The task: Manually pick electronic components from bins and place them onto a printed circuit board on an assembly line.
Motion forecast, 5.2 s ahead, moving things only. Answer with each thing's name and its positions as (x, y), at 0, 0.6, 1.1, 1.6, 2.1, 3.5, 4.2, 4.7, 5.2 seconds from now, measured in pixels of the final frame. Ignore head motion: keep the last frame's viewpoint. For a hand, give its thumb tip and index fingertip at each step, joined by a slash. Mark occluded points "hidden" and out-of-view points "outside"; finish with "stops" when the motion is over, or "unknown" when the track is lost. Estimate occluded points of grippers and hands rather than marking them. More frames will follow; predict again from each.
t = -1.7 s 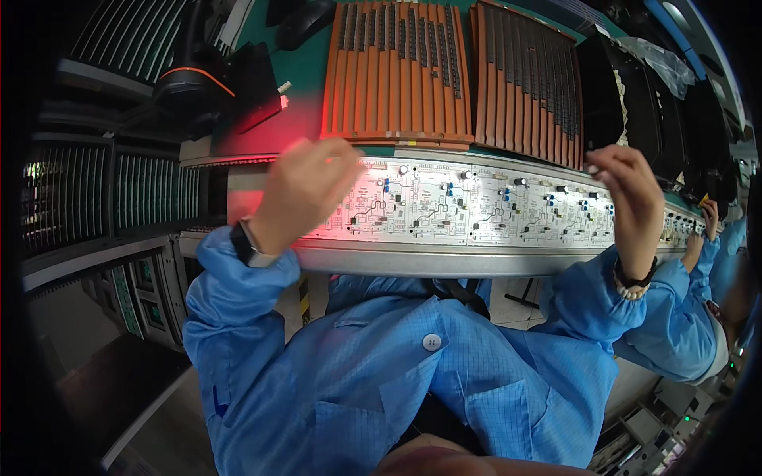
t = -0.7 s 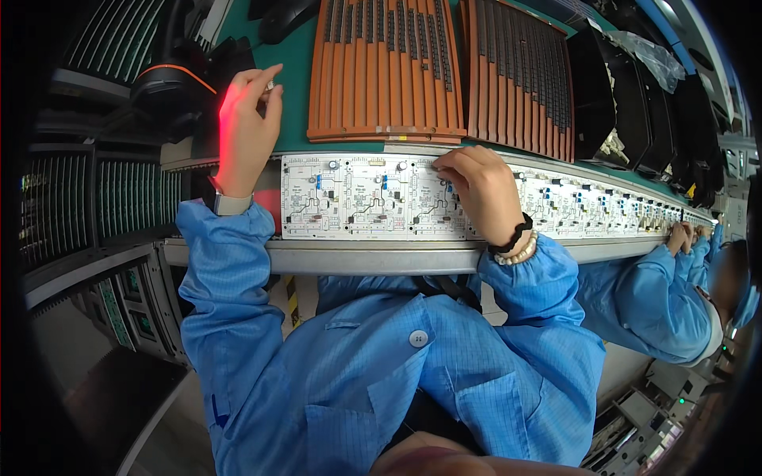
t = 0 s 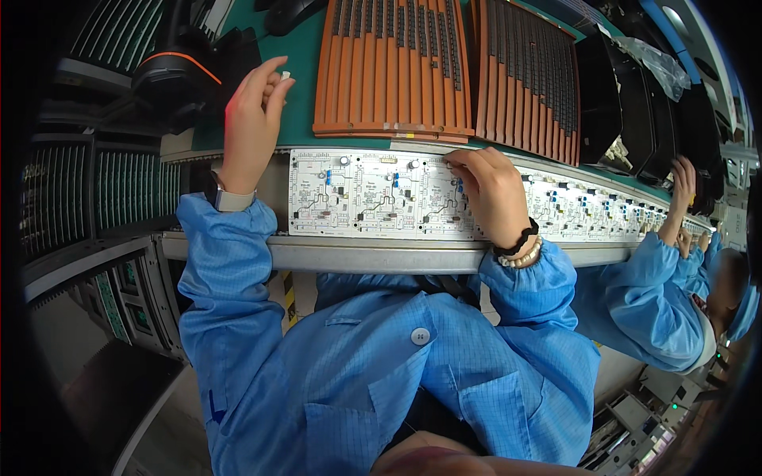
white circuit board panel with green underside: hidden hidden hidden hidden hidden (123, 283) (147, 293) (151, 290) (182, 300)
small white connector: (450, 159) (455, 159) (455, 160) (467, 163) (468, 166) hidden hidden hidden hidden
small white connector: (286, 76) (316, 149) (332, 155) (337, 158) (334, 159) hidden hidden hidden hidden
left hand: (289, 84)/(288, 67) (305, 152)/(308, 139) (325, 163)/(327, 155) (329, 164)/(333, 158) (295, 180)/(301, 163) (125, 292)/(124, 285) (158, 292)/(161, 285) (157, 303)/(160, 299) (193, 320)/(193, 312)
right hand: (461, 169)/(453, 158) (465, 169)/(459, 158) (465, 170)/(460, 161) (477, 175)/(474, 162) (497, 208)/(496, 199) (374, 263)/(363, 262) (396, 265)/(387, 264) stops

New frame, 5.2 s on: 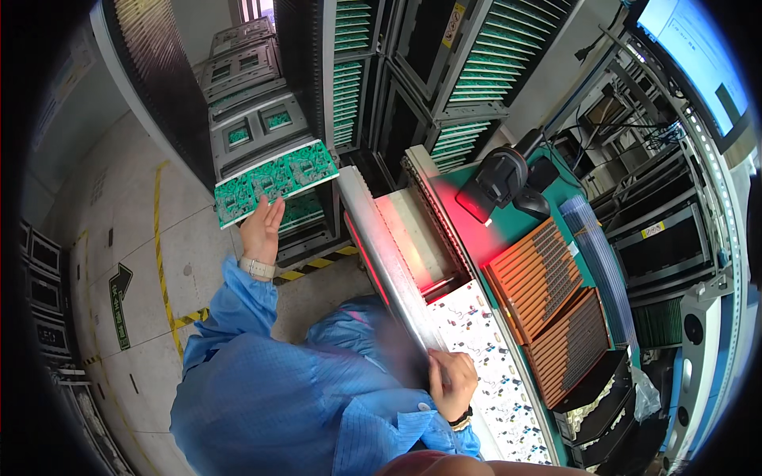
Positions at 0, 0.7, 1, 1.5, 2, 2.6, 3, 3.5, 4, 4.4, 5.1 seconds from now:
white circuit board panel with green underside: (276, 182) (358, 269) (376, 241) (406, 198) (425, 196) (465, 213) (494, 245) (429, 252) (414, 250) stops
left hand: (263, 197)/(265, 195) (339, 225)/(358, 232) (346, 222)/(367, 212) (329, 154)/(358, 153) (359, 142)/(379, 148) (418, 152)/(436, 158) (454, 182)/(471, 193) (393, 176)/(406, 182) (385, 185)/(388, 183) stops
right hand: (434, 359)/(434, 354) (462, 341)/(441, 314) (462, 296)/(448, 278) (459, 244)/(451, 228) (476, 246)/(469, 234) (506, 274)/(501, 261) (526, 317)/(522, 302) (441, 328)/(441, 329) (422, 316)/(428, 323) (419, 317)/(423, 325) (423, 320)/(430, 328)

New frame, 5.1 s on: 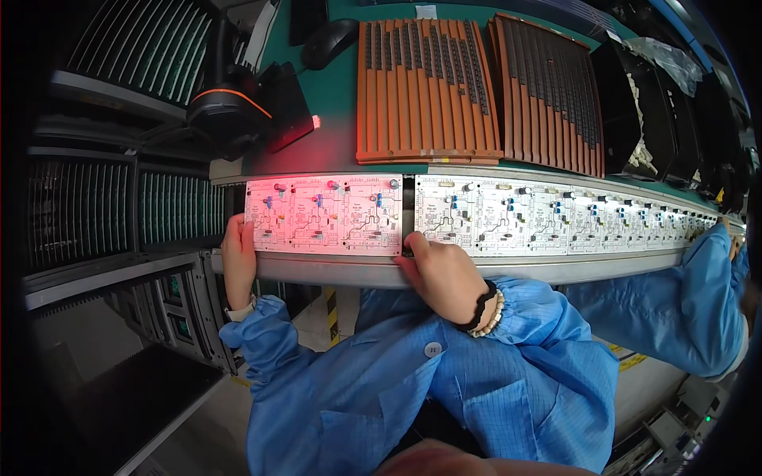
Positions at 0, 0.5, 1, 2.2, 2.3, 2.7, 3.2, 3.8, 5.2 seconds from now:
white circuit board panel with green underside: (324, 215) (336, 212) stops
small black component: hidden hidden hidden hidden hidden hidden hidden (399, 218) (425, 216)
small black component: hidden hidden hidden hidden hidden (590, 162) (596, 169) (532, 229) (458, 246)
left hand: (248, 221)/(249, 216) (269, 206)/(263, 197) (452, 97)/(451, 87) (374, 251)/(374, 240) (374, 261)/(374, 251) (371, 266)/(375, 255) (393, 233)/(394, 221) (391, 231)/(393, 220) (419, 224)/(417, 216)
right hand: (400, 259)/(414, 254) (447, 276)/(451, 267) (518, 280)/(518, 272) (588, 162)/(587, 156) (590, 163)/(589, 158) (595, 164)/(593, 155) (599, 175)/(600, 166) (539, 238)/(537, 224) (466, 253)/(464, 242)

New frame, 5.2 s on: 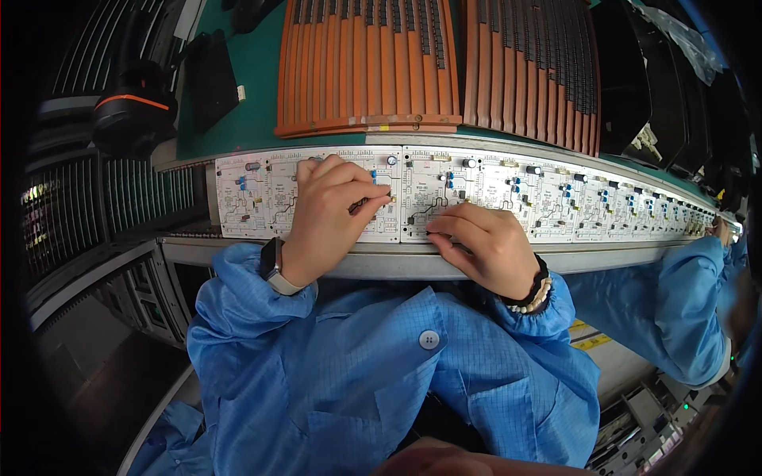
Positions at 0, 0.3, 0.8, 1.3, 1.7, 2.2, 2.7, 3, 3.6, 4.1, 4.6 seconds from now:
small black component: (429, 232) (426, 232) (422, 232) (419, 231) (415, 231) (411, 225) (406, 219) hidden hidden hidden hidden
small black component: hidden hidden hidden hidden hidden hidden hidden (363, 220) (321, 222) (321, 223) (330, 219)
small black component: hidden hidden hidden hidden hidden hidden hidden hidden hidden (336, 87) (328, 193)
left hand: (383, 203)/(381, 194) (381, 197)/(380, 190) (382, 199)/(382, 189) (379, 203)/(383, 189) (380, 202)/(382, 190) (378, 212)/(381, 196) (356, 76)/(369, 55) (361, 52)/(376, 23) (369, 78)/(370, 68) (327, 97)/(324, 85) (317, 199)/(322, 188)

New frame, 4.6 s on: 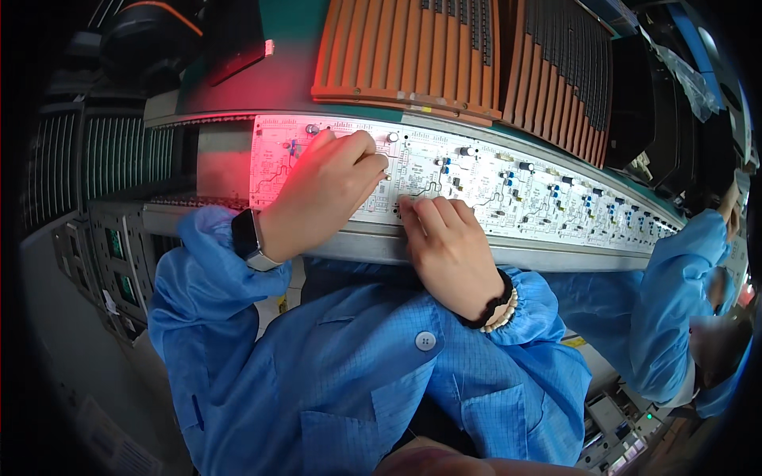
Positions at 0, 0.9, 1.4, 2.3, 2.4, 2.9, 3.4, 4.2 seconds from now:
small black component: (402, 202) (405, 198) (429, 210) (429, 210) (429, 210) (429, 210) hidden hidden
small black component: hidden hidden hidden (535, 75) (535, 76) (533, 92) (509, 152) (365, 201)
left hand: (372, 179)/(379, 167) (374, 178)/(374, 174) (373, 183)/(373, 183) (390, 184)/(395, 176) (388, 185)/(388, 180) (396, 186)/(404, 167) (441, 68)/(462, 46) (447, 82)/(445, 70)
right hand: (417, 238)/(406, 201) (413, 240)/(404, 199) (557, 92)/(557, 67) (541, 79)/(540, 68) (540, 79)/(539, 67) (545, 93)/(541, 82) (513, 158)/(519, 147) (376, 208)/(375, 198)

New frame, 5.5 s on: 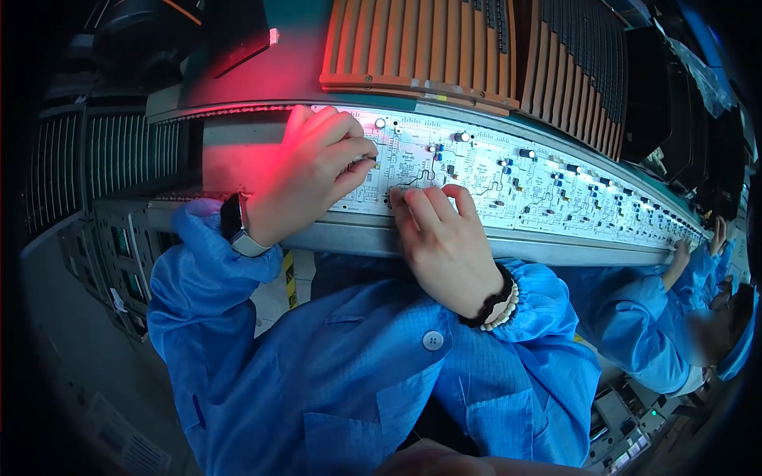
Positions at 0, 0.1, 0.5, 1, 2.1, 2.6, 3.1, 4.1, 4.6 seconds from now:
small white connector: (273, 37) (273, 37) (273, 37) (273, 37) (272, 42) (294, 47) (315, 54) (368, 96) (398, 123)
small black component: hidden hidden hidden hidden (540, 57) (413, 166) (351, 182) (354, 193) hidden
left hand: (362, 168)/(368, 154) (363, 167)/(369, 153) (362, 172)/(372, 162) (375, 165)/(373, 161) (273, 45)/(273, 29) (295, 47)/(290, 39) (318, 59)/(310, 44) (302, 50)/(301, 40) (378, 138)/(388, 122)
right hand: (408, 231)/(398, 192) (408, 230)/(399, 190) (409, 229)/(401, 192) (417, 229)/(405, 195) (547, 60)/(546, 50) (432, 166)/(427, 149) (359, 196)/(362, 178) (366, 217)/(367, 201) (683, 145)/(692, 136)

